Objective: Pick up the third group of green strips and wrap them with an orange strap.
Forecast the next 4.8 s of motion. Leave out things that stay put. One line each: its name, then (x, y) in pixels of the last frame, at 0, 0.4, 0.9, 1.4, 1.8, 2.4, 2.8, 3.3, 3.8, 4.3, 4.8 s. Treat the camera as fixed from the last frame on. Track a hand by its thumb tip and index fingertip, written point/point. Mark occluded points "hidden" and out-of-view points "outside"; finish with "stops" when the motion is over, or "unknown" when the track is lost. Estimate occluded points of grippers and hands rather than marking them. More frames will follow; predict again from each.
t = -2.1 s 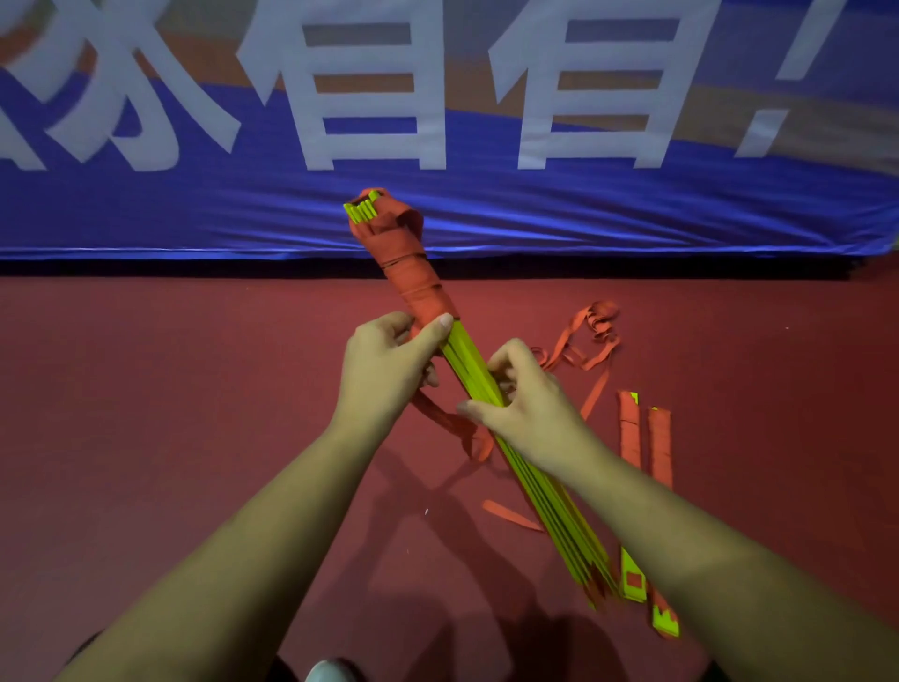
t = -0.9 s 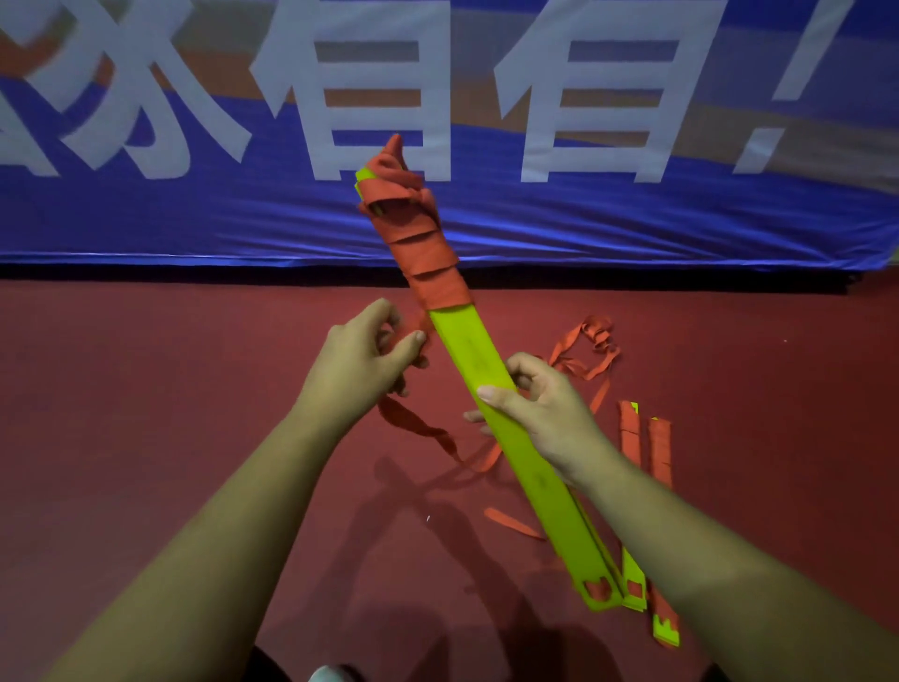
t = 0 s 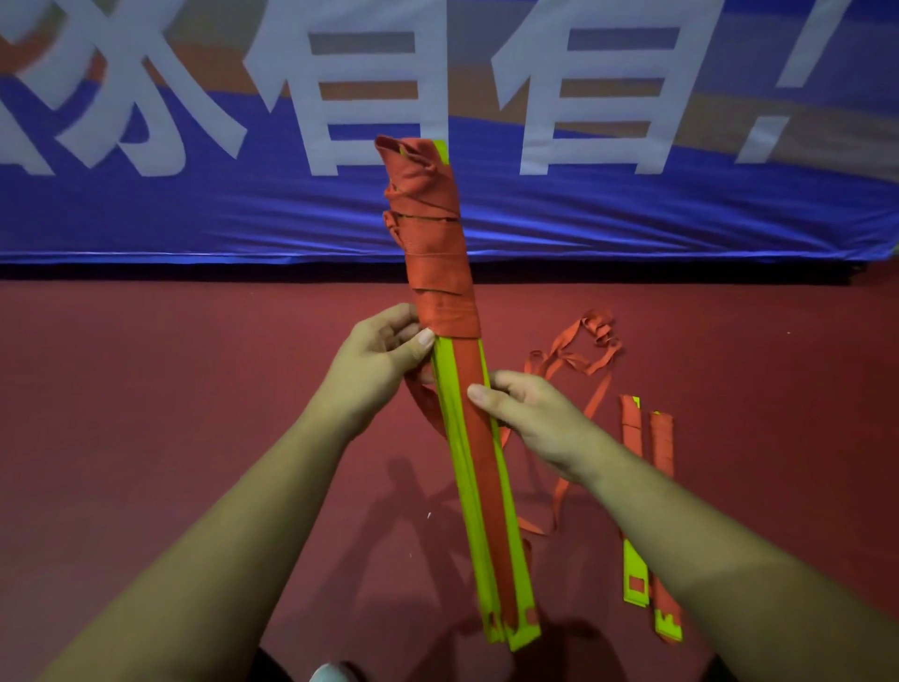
bundle of green strips: (464, 380) (482, 372) (482, 367) (463, 370) (477, 370) (475, 369) (458, 353) (457, 353) (502, 367) (482, 397) (487, 395)
orange strap: (447, 312) (451, 301) (434, 312) (435, 307) (440, 302) (428, 315) (426, 302) (439, 330) (474, 309) (433, 325) (448, 329)
left hand: (437, 333)/(448, 325) (439, 347)/(428, 361) (465, 328)/(456, 350) (437, 322)/(446, 337) (446, 345)/(437, 360) (468, 334)/(434, 378) (448, 326)/(428, 356) (459, 376)/(451, 375) (456, 369)/(458, 376) (457, 342)/(455, 371) (451, 363)/(456, 370)
right hand: (460, 385)/(453, 403) (486, 370)/(479, 382) (470, 387)/(489, 382) (483, 404)/(463, 401) (488, 398)/(465, 387) (477, 394)/(493, 384) (474, 385)/(474, 367) (502, 389)/(488, 409) (506, 370)/(520, 380) (470, 415)/(468, 361) (490, 405)/(474, 398)

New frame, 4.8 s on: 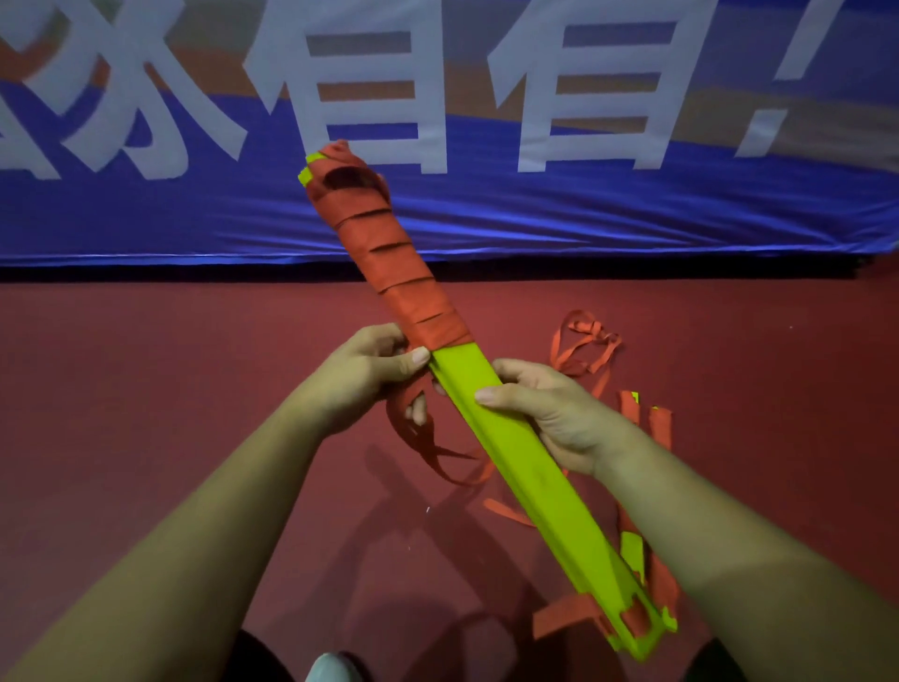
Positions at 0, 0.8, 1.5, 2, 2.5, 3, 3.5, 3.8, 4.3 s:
bundle of green strips: (471, 387) (478, 392) (470, 326) (481, 305) (450, 354) (449, 311) (454, 308) (431, 300) (432, 301)
orange strap: (433, 323) (435, 333) (447, 287) (464, 270) (410, 298) (429, 280) (437, 284) (420, 282) (426, 287)
left hand: (434, 356)/(441, 363) (466, 351)/(444, 383) (447, 317)/(446, 327) (432, 328)/(436, 333) (444, 324)/(432, 350) (445, 332)/(446, 329) (466, 326)/(452, 349) (442, 311)/(437, 333) (432, 325)/(449, 316)
right hand: (472, 397)/(461, 391) (477, 409)/(488, 383) (498, 392)/(473, 386) (508, 367)/(485, 363) (465, 380)/(440, 345) (484, 383)/(471, 374) (492, 371)/(488, 359) (479, 357)/(463, 341) (480, 370)/(463, 374)

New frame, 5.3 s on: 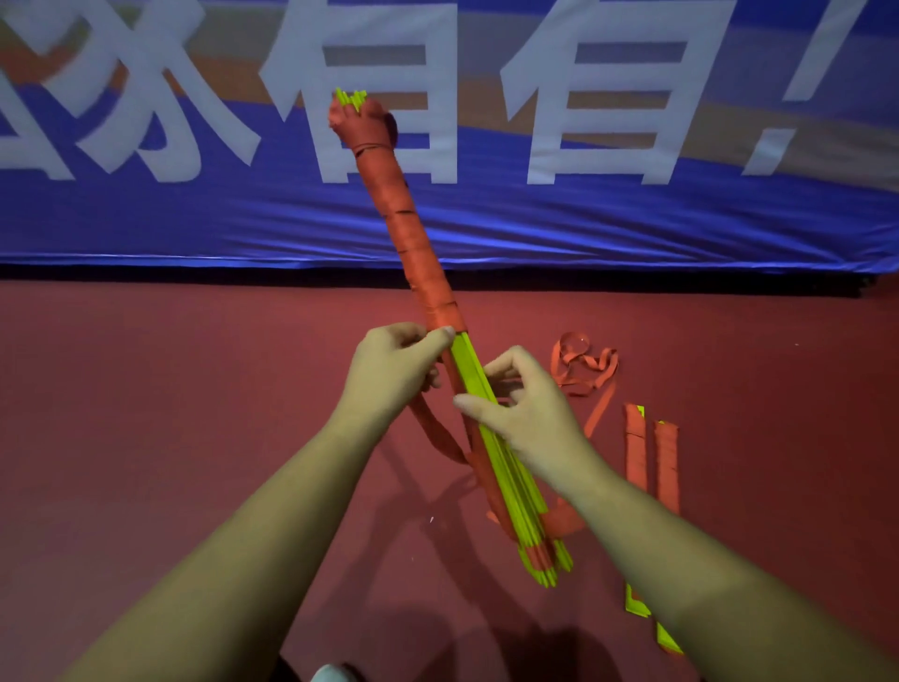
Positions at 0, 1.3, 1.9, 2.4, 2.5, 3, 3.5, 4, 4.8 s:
bundle of green strips: (452, 335) (454, 329) (455, 342) (470, 328) (472, 316) (466, 319) (468, 318) (470, 316) (480, 297)
orange strap: (438, 302) (443, 313) (447, 325) (461, 314) (470, 310) (463, 312) (462, 307) (465, 302) (480, 297)
left hand: (444, 328)/(442, 356) (472, 340)/(453, 367) (459, 365)/(462, 369) (461, 351)/(454, 369) (459, 344)/(444, 381) (485, 342)/(462, 371) (471, 326)/(467, 355) (467, 329)/(476, 339) (480, 342)/(469, 336)
right hand: (454, 400)/(484, 385) (489, 393)/(498, 384) (500, 379)/(491, 387) (501, 395)/(503, 381) (508, 386)/(514, 376) (479, 414)/(514, 389) (503, 383)/(484, 379) (505, 401)/(475, 393) (504, 374)/(514, 366)

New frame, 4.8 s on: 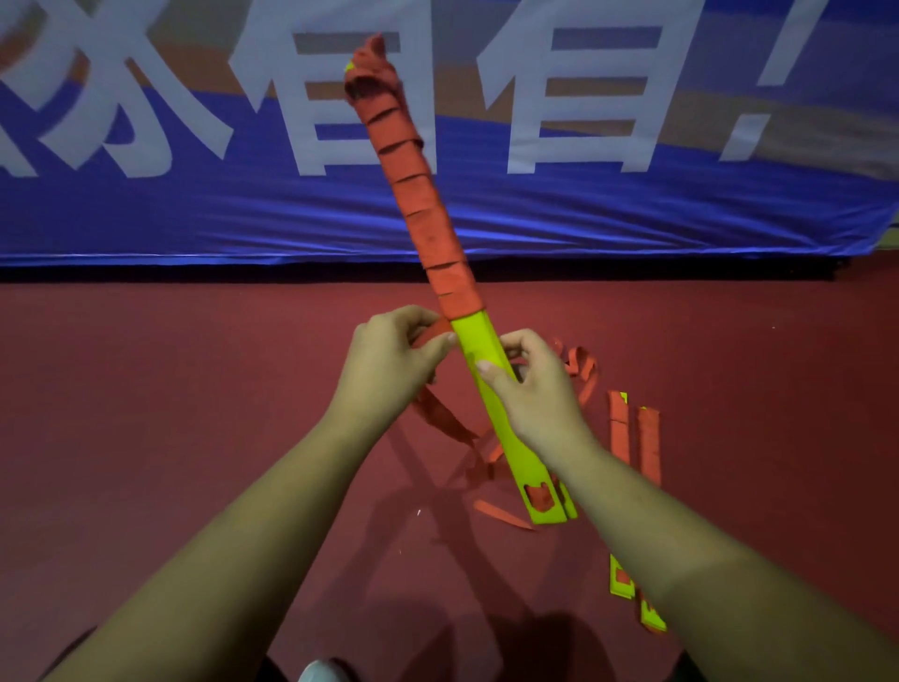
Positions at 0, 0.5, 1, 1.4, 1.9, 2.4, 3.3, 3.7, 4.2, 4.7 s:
bundle of green strips: (452, 288) (410, 271) (415, 266) (422, 247) (405, 278) (413, 288) (396, 254) (400, 244) (427, 221) (415, 224)
orange strap: (452, 288) (420, 292) (424, 292) (436, 278) (409, 288) (413, 288) (411, 285) (412, 279) (443, 257) (430, 267)
left hand: (453, 334)/(442, 327) (439, 323)/(434, 328) (429, 327)/(436, 321) (407, 337)/(410, 343) (432, 314)/(407, 347) (423, 319)/(427, 330) (438, 311)/(423, 321) (421, 320)/(429, 315) (412, 310)/(410, 327) (457, 305)/(424, 312)
right hand: (479, 365)/(488, 357) (464, 363)/(467, 347) (452, 405)/(443, 380) (467, 378)/(468, 362) (441, 382)/(439, 353) (462, 380)/(443, 368) (457, 373)/(446, 352) (452, 386)/(439, 369) (472, 364)/(475, 341) (441, 377)/(464, 354)

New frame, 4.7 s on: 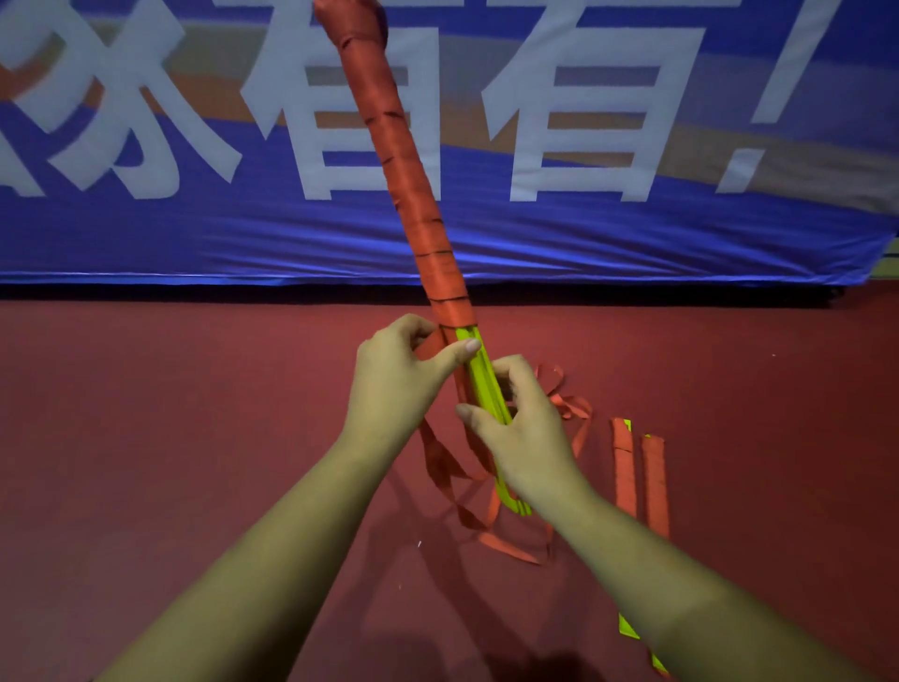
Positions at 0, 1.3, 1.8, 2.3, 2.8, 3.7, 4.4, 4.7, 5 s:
bundle of green strips: (433, 256) (448, 264) (442, 282) (433, 260) (447, 241) (420, 263) (439, 251) (387, 261) (402, 257)
orange strap: (447, 298) (463, 300) (446, 306) (442, 303) (464, 294) (434, 320) (461, 312) (422, 317) (430, 322)
left hand: (474, 337)/(440, 343) (477, 348)/(462, 356) (458, 340)/(454, 350) (449, 343)/(459, 330) (434, 353)/(440, 360) (444, 377)/(450, 358) (477, 352)/(457, 370) (453, 353)/(448, 367) (441, 360)/(441, 370)
right hand: (456, 409)/(480, 387) (500, 390)/(508, 370) (453, 417)/(465, 388) (484, 410)/(452, 412) (491, 396)/(493, 373) (467, 436)/(442, 416) (483, 407)/(495, 388) (485, 400)/(467, 386) (471, 413)/(450, 414)

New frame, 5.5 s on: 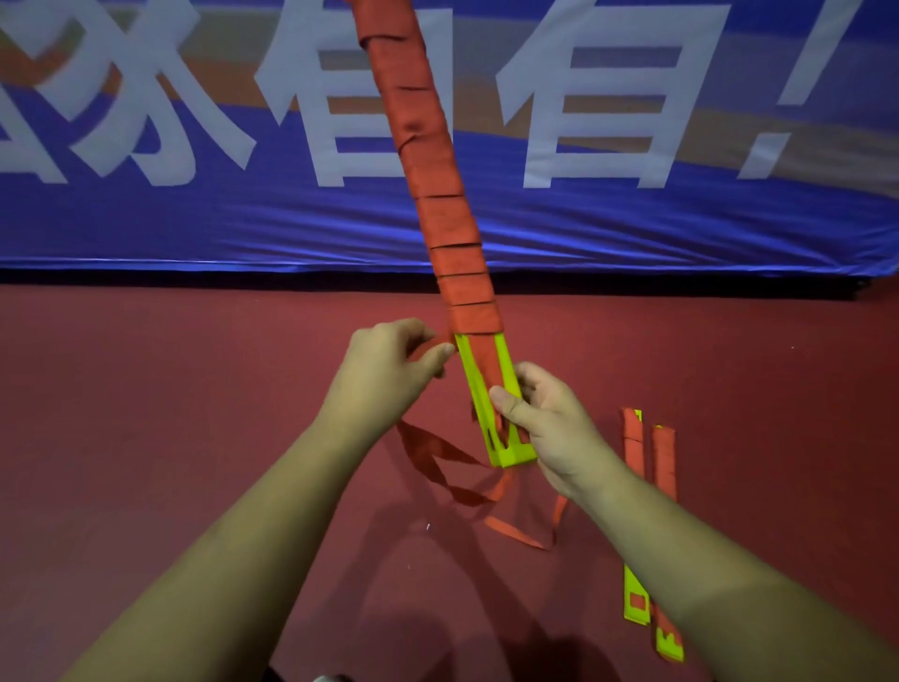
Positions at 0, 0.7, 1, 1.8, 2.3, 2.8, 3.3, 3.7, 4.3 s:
bundle of green strips: (447, 218) (417, 229) (418, 220) (420, 228) (476, 231) (468, 237) (464, 254) (544, 295) (547, 292)
orange strap: (469, 302) (440, 309) (451, 318) (452, 306) (482, 317) (483, 313) (470, 323) (531, 351) (533, 347)
left hand: (450, 345)/(435, 366) (451, 357)/(454, 341) (454, 367)/(447, 350) (483, 342)/(457, 334) (474, 358)/(483, 341) (504, 353)/(487, 353) (477, 369)/(482, 361) (517, 431)/(526, 409) (519, 435)/(515, 414)
right hand: (489, 391)/(487, 384) (474, 404)/(450, 392) (484, 410)/(467, 378) (468, 394)/(484, 373) (490, 397)/(470, 401) (482, 392)/(507, 380) (516, 335)/(504, 344) (540, 361)/(517, 340) (526, 351)/(546, 336)

